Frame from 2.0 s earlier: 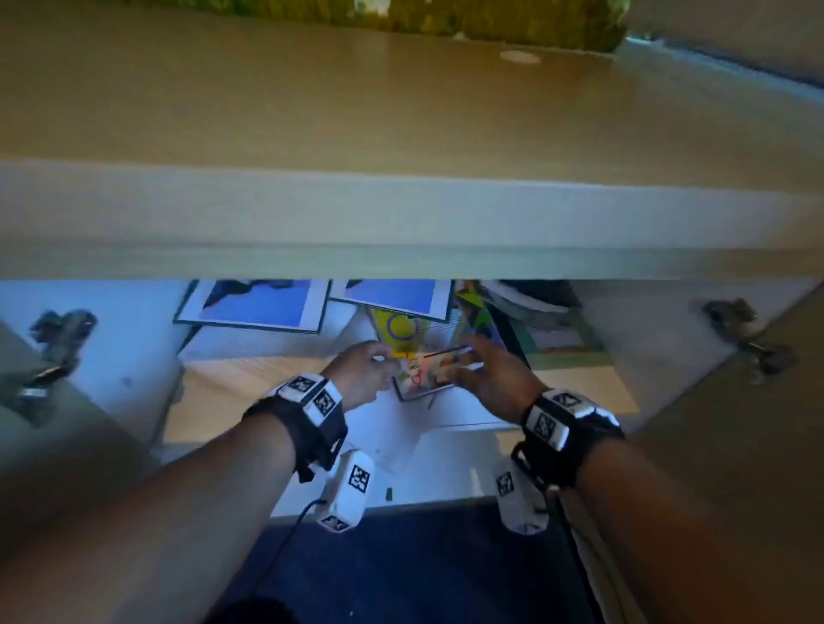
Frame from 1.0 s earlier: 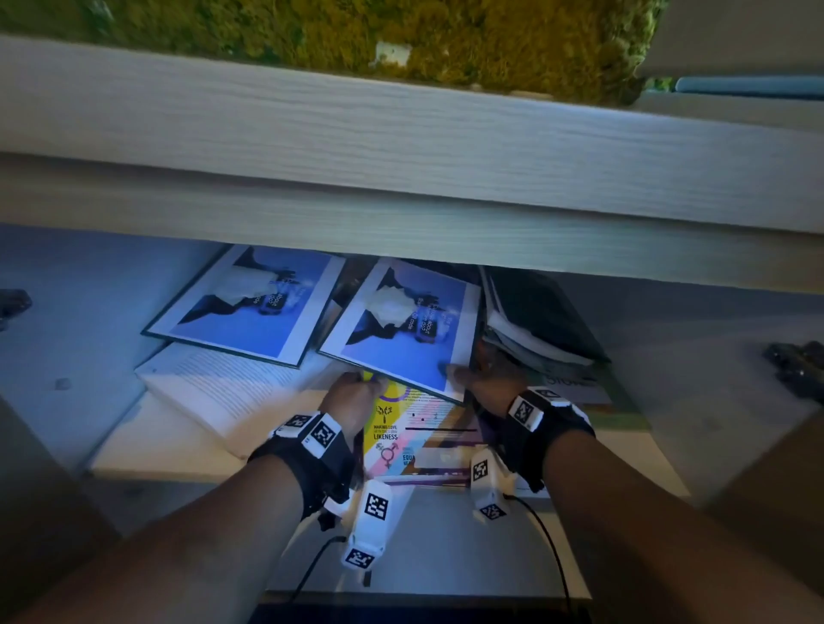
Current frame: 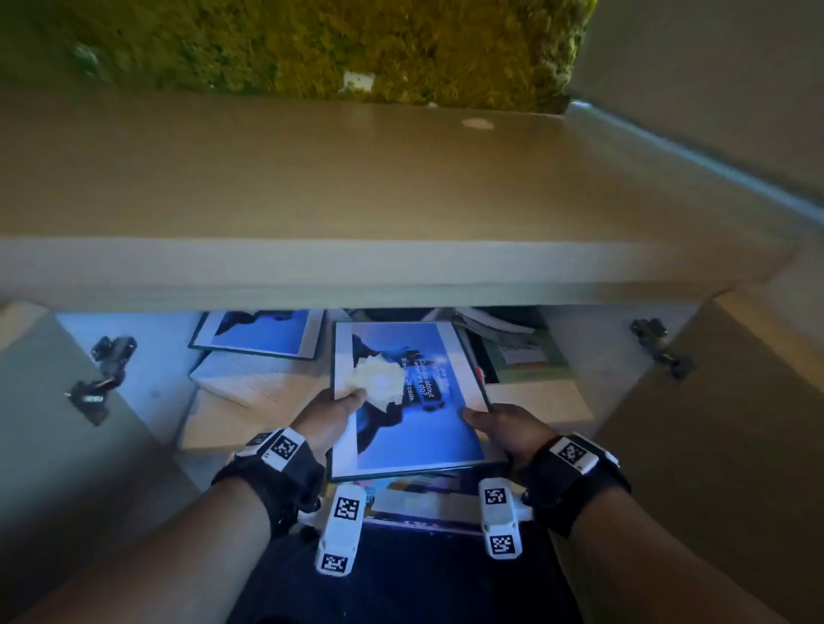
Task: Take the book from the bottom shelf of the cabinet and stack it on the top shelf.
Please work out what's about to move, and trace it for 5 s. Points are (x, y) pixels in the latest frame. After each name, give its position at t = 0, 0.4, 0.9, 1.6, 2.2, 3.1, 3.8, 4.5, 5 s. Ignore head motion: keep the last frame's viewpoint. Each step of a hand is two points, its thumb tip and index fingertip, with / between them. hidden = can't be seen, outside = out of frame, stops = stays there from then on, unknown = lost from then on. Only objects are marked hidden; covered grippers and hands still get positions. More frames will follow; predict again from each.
colorful yellow and pink book: (418, 502) outside (333, 264) (170, 221) (159, 200) (145, 173) stops
blue book with silhouette and white flower cover: (407, 396) (471, 389) outside (138, 111) (135, 138) stops
IELTS Prep Plus book: (264, 382) (264, 382) hidden hidden hidden (321, 396) (357, 388) (393, 390) (392, 406)
left hand: (373, 383)/(364, 387) (354, 439)/(362, 406) (128, 16)/(160, 0) (72, 123)/(69, 80) (133, 130)/(150, 140) (266, 373)/(237, 385) (330, 402)/(298, 385) (383, 399)/(370, 370) (355, 402)/(347, 395)
right hand: (461, 418)/(461, 432) (582, 451)/(612, 476) (470, 104)/(434, 113) (255, 163)/(252, 164) (263, 189)/(267, 191) (401, 406)/(415, 395) (413, 364)/(412, 366) (413, 373)/(409, 374) (426, 363)/(424, 354)

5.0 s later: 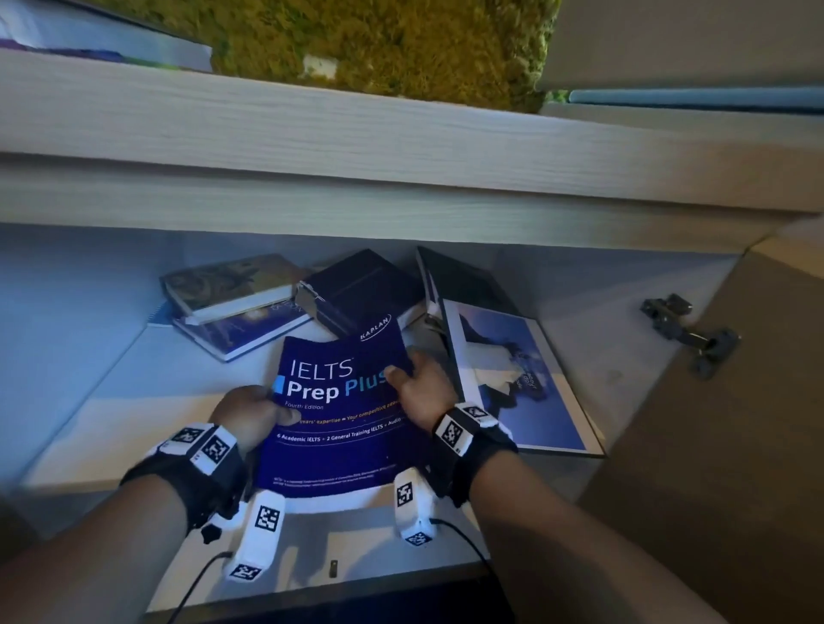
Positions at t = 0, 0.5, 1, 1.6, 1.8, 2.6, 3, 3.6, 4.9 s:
blue book with silhouette and white paper cover: (518, 377) (494, 361) (359, 398) (320, 424) (302, 424) hidden outside outside outside
IELTS Prep Plus book: (341, 418) (347, 413) (272, 447) (314, 518) (296, 544) hidden outside outside outside
left hand: (294, 418)/(286, 410) (297, 402)/(298, 401) (297, 384)/(297, 403) (277, 419)/(286, 412) (252, 416)/(259, 410) unknown
right hand: (389, 364)/(387, 355) (437, 386)/(441, 343) (303, 399)/(311, 393) (370, 417)/(399, 431) (372, 430)/(378, 456) unknown

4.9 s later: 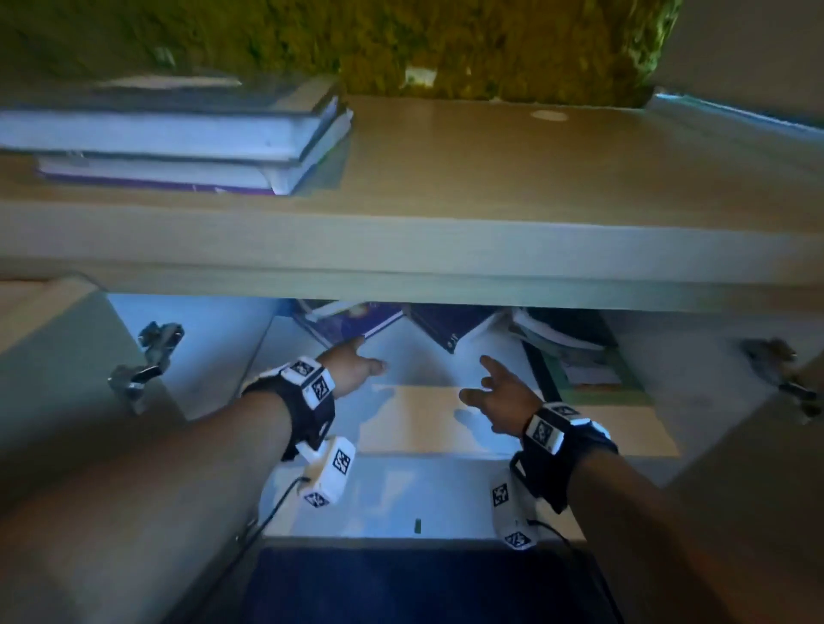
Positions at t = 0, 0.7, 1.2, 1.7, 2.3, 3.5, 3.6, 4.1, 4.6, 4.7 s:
thick navy book: (451, 323) (448, 307) (456, 306) (440, 319) (435, 351) (597, 342) (569, 277) (462, 212) (457, 243) (453, 238)
left hand: (388, 363)/(362, 341) (424, 313)/(416, 316) (445, 309)/(426, 313) (422, 338)/(416, 322) (417, 334)/(412, 333) (657, 41)/(606, 185) outside/(544, 84) (391, 56)/(390, 52) (430, 89)/(390, 125) (432, 86)/(380, 109)
right hand: (455, 391)/(479, 354) (443, 342)/(458, 320) (445, 349)/(443, 344) (470, 329)/(472, 321) (460, 343)/(479, 360) outside/(769, 286) (817, 111)/(726, 192) (512, 81)/(522, 123) (510, 126)/(521, 150) (513, 125)/(522, 146)

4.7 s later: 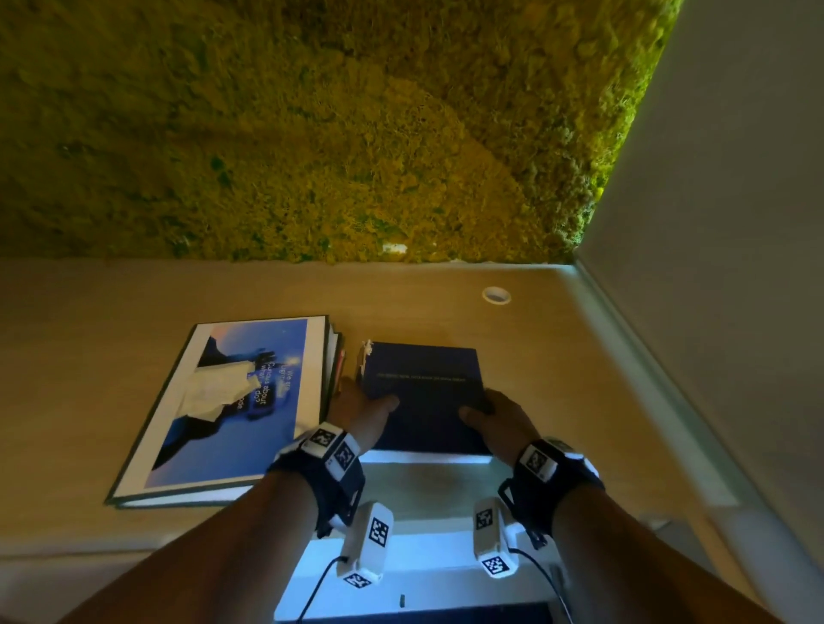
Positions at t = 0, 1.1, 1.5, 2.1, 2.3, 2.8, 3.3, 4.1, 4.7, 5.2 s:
dark green book: (509, 449) (509, 449) (512, 446) (513, 434) (505, 439) (493, 470) (481, 479) outside (634, 561) (570, 392)
left hand: (403, 400)/(368, 375) (503, 533)/(501, 532) (488, 454)/(483, 467) (489, 439)/(480, 440) (485, 455)/(477, 455) (487, 481)/(482, 480) (468, 492)/(460, 482) outside (641, 614)/(578, 564) (558, 383)/(542, 371)
right hand: (457, 407)/(466, 398) (513, 543)/(520, 522) (531, 482)/(540, 467) (540, 469)/(541, 464) (535, 465)/(540, 462) (518, 472)/(536, 468) (513, 487)/(523, 482) outside outside/(758, 592) (642, 415)/(657, 386)

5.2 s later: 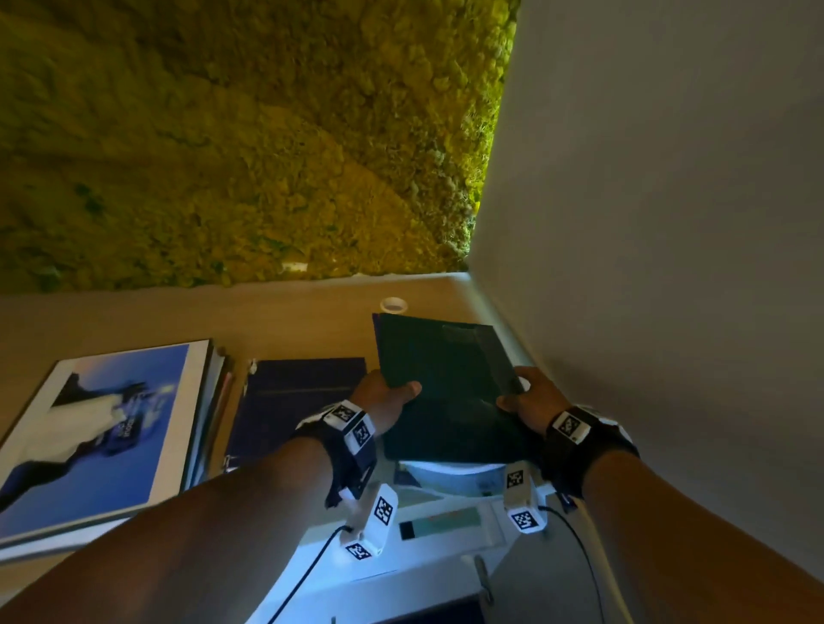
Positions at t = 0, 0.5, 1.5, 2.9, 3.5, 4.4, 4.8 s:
yellow Strange Angels book and purple book stack: (256, 456) (256, 456) (256, 456) (265, 474) (273, 487) (277, 553) outside
left hand: (422, 381)/(414, 372) (419, 448)/(414, 424) (218, 518)/(208, 530) (241, 493)/(220, 515) (247, 499)/(246, 506) (242, 585)/(252, 584) outside
right hand: (499, 401)/(515, 374) (471, 415)/(477, 403) (294, 538)/(298, 518) (293, 479)/(317, 489) (283, 493)/(296, 494) (286, 570)/(290, 575) outside

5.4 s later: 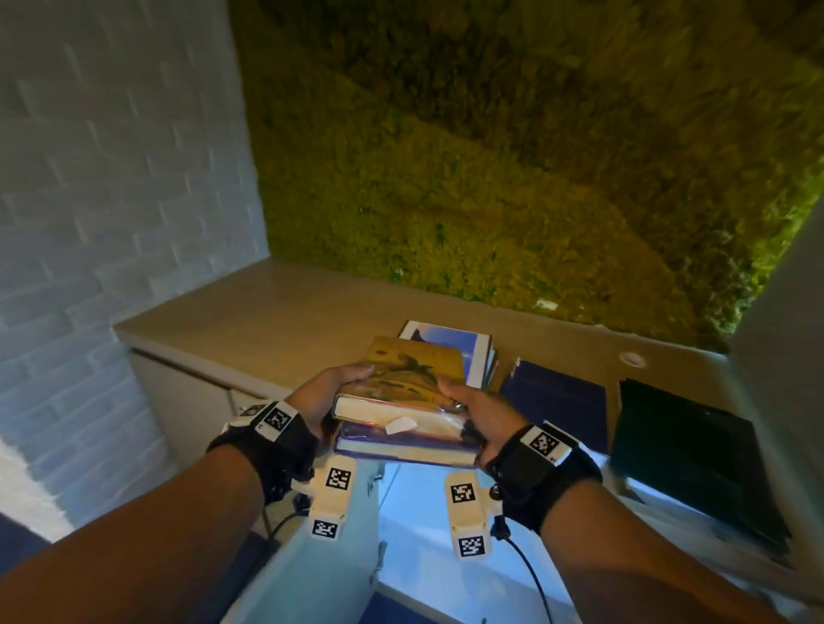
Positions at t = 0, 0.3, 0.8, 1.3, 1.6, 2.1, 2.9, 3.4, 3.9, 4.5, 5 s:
yellow Strange Angels book and purple book stack: (408, 395) (360, 340) (346, 356) (355, 347) (352, 345) (352, 345) hidden hidden hidden hidden hidden
light green STORA book: (625, 562) (625, 562) (625, 562) (625, 562) (625, 562) (625, 562) (610, 566) (607, 566) (593, 586) (582, 608) (577, 558)
Meat Dishes cookbook: (628, 503) (628, 503) (628, 503) (628, 503) (628, 503) (628, 503) (628, 503) (631, 505) (620, 553) (603, 556) (593, 506)
left hand: (379, 372)/(385, 382) (334, 314)/(342, 323) (334, 328)/(334, 337) (344, 337)/(343, 328) (406, 402)/(411, 401) (547, 570)/(526, 524) (600, 578)/(586, 560) (588, 581)/(585, 550) (593, 543)/(580, 532) (580, 549)/(573, 541) (566, 508)/(569, 486)
right hand: (434, 380)/(430, 392) (370, 315)/(375, 338) (341, 338)/(348, 346) (348, 343)/(353, 347) (402, 395)/(407, 400) (591, 588)/(620, 557) (625, 578)/(638, 577) (611, 538)/(619, 525) (607, 568)/(618, 567) (619, 570)/(644, 580) (613, 525)/(623, 525)

